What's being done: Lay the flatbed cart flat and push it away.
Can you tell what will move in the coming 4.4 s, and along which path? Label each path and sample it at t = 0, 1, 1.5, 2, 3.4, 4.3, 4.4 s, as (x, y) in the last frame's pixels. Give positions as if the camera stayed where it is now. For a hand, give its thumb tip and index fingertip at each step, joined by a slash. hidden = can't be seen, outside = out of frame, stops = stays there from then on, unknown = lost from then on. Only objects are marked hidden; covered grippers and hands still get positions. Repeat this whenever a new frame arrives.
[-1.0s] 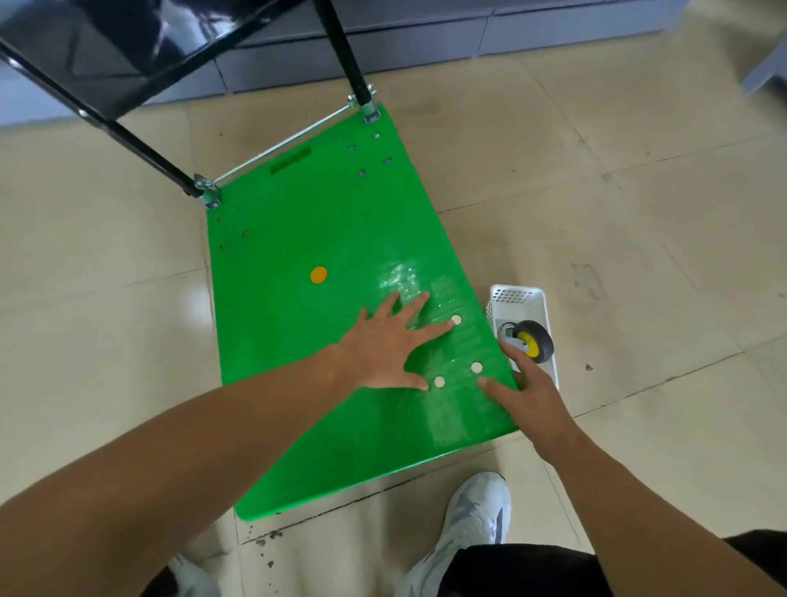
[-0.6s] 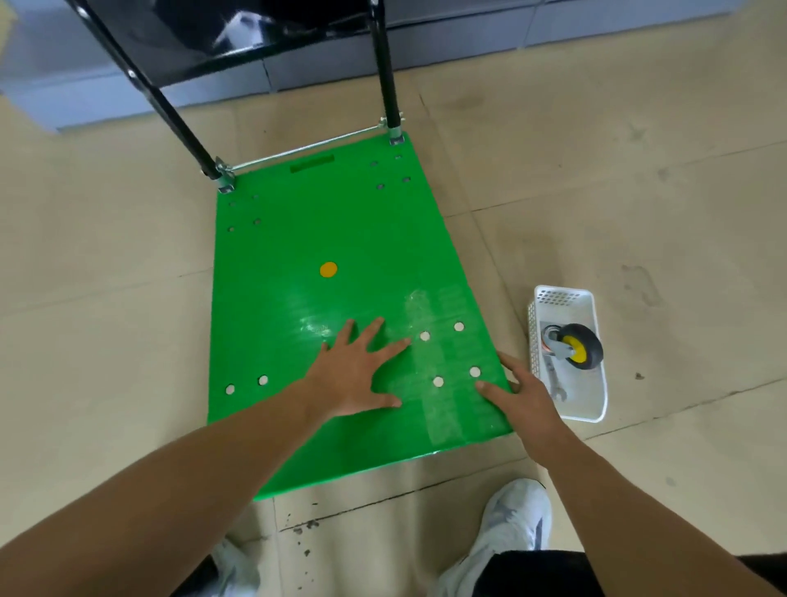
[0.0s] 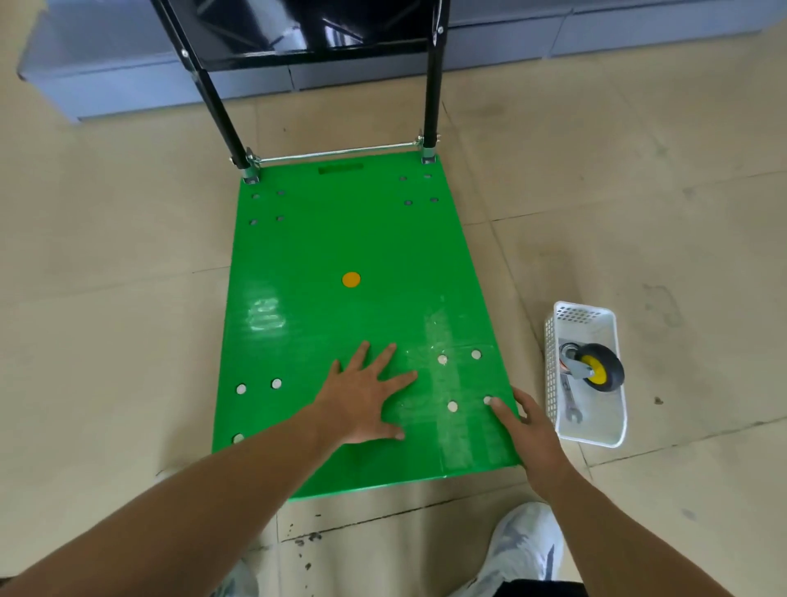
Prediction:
green flatbed cart with black handle: (352, 281) (367, 274) stops
left hand: (405, 437)/(418, 368) (385, 426)/(401, 345) (339, 420)/(348, 303) (118, 31)/outside unknown
right hand: (490, 399)/(499, 386) (469, 401)/(494, 358) (432, 362)/(467, 273) (281, 115)/outside unknown

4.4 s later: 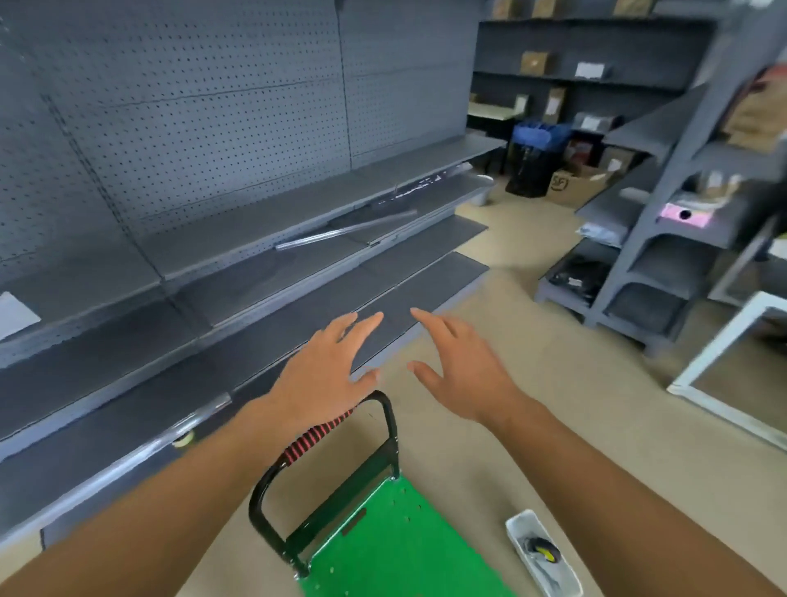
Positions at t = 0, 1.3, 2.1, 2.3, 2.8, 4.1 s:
green flatbed cart with black handle: (400, 556) (400, 556) (358, 521) (351, 514) (335, 500) (374, 554)
left hand: (378, 368)/(377, 309) (338, 471)/(364, 445) (281, 445)/(303, 440) (278, 441)/(298, 428) (267, 430)/(284, 414) (312, 502)/(335, 480)
right hand: (411, 359)/(417, 306) (390, 490)/(417, 457) (366, 479)/(395, 453) (365, 481)/(396, 457) (349, 483)/(378, 457) (375, 514)/(407, 488)

